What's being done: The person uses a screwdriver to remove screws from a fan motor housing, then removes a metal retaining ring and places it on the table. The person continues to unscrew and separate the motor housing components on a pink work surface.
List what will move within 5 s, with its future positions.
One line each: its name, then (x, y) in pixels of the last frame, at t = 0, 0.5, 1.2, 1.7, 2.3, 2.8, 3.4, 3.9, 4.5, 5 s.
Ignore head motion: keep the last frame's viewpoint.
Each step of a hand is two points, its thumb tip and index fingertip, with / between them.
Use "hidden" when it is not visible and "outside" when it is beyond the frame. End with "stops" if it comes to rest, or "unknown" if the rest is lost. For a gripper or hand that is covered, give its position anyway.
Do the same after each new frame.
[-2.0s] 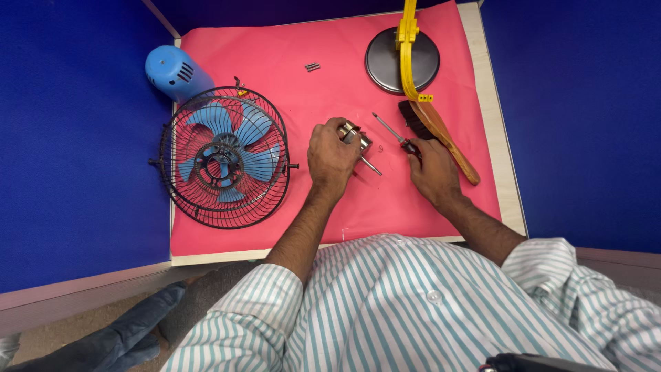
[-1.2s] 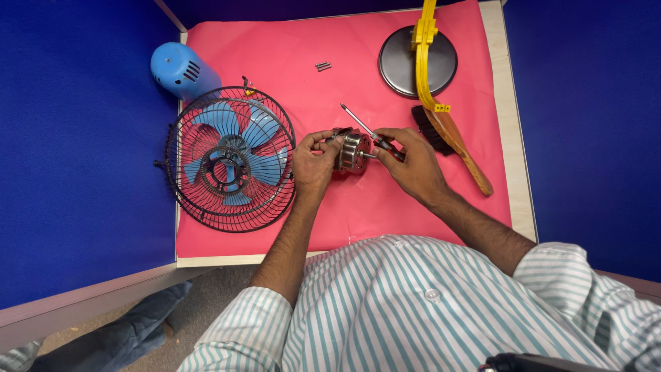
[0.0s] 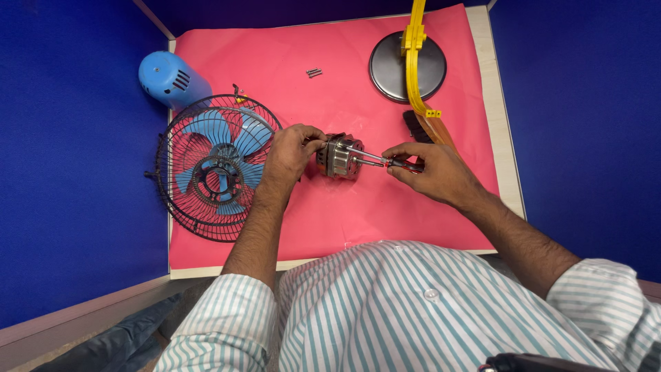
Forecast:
left hand: (323, 144)/(321, 138) (324, 145)/(324, 137) (326, 143)/(327, 137) (325, 144)/(326, 138) (321, 146)/(323, 140) (321, 146)/(322, 142) (319, 145)/(322, 141) (320, 146)/(322, 141) (327, 148)/(325, 139) (335, 155)/(321, 139)
right hand: (392, 173)/(387, 157) (394, 161)/(387, 160) (398, 163)/(388, 150) (398, 169)/(398, 150) (396, 163)/(396, 150) (402, 174)/(404, 156) (402, 173)/(405, 153) (394, 171)/(402, 151) (396, 162)/(401, 157) (395, 154)/(400, 164)

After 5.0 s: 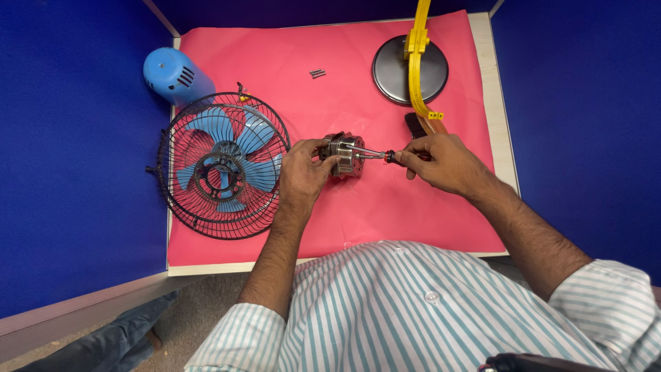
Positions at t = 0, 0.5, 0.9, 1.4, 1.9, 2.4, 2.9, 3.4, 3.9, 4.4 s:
right hand: (398, 158)/(403, 167) (395, 157)/(402, 168) (391, 166)/(399, 162) (401, 168)/(397, 152) (402, 171)/(400, 153) (404, 175)/(402, 153) (402, 176)/(406, 153) (405, 167)/(406, 156) (400, 180)/(401, 151) (405, 177)/(408, 154)

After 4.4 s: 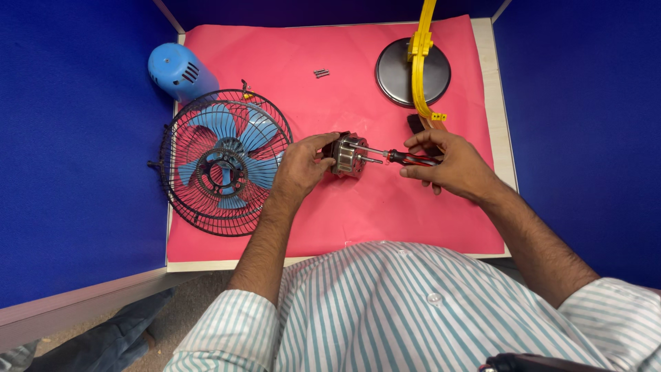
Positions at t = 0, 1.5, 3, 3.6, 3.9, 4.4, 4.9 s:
left hand: (334, 164)/(336, 133) (327, 143)/(330, 137) (328, 144)/(331, 138) (329, 143)/(331, 138) (329, 146)/(332, 140) (330, 136)/(336, 131) (328, 141)/(333, 137)
right hand: (407, 174)/(411, 151) (415, 165)/(417, 146) (425, 156)/(422, 150) (424, 164)/(421, 150) (432, 135)/(423, 155) (426, 167)/(424, 151) (434, 131)/(422, 151)

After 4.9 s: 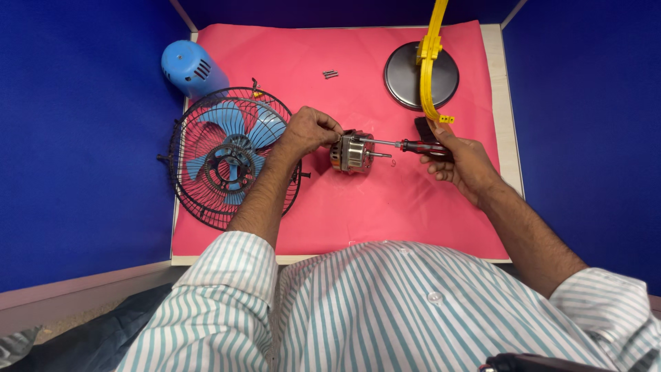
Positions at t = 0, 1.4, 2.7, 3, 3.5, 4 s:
right hand: (441, 130)/(429, 149) (453, 143)/(447, 141) (436, 143)/(429, 134) (443, 126)/(428, 138) (439, 155)/(434, 140) (442, 135)/(434, 143)

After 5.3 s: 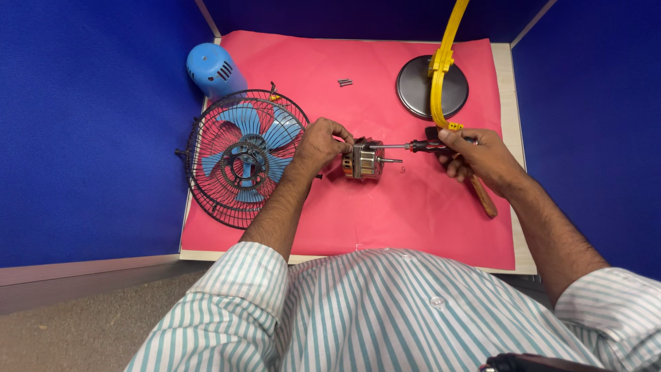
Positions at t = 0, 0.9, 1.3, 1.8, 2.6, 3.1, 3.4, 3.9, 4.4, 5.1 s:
right hand: (444, 135)/(442, 151) (437, 153)/(435, 141) (429, 155)/(432, 149) (434, 139)/(437, 163) (425, 164)/(429, 155) (426, 151)/(430, 163) (428, 165)/(429, 151) (425, 157)/(427, 144) (425, 145)/(428, 152) (418, 152)/(423, 152)

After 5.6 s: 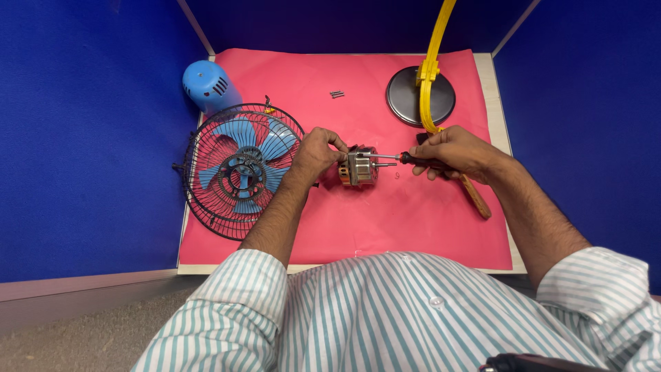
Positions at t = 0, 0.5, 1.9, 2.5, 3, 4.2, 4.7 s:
screwdriver with black and red handle: (405, 157) (407, 158) (407, 157) (409, 162) (409, 160) (403, 185) (403, 185)
left hand: (343, 158)/(343, 153) (344, 160)/(342, 151) (344, 167)/(344, 159) (344, 158)/(343, 156) (354, 166)/(346, 157) (354, 160)/(358, 145) (354, 158)/(359, 145)
right hand: (413, 152)/(415, 164) (420, 170)/(416, 161) (420, 160)/(420, 159) (426, 157)/(422, 165) (427, 166)/(426, 160) (419, 181)/(411, 198) (412, 190)/(413, 199)

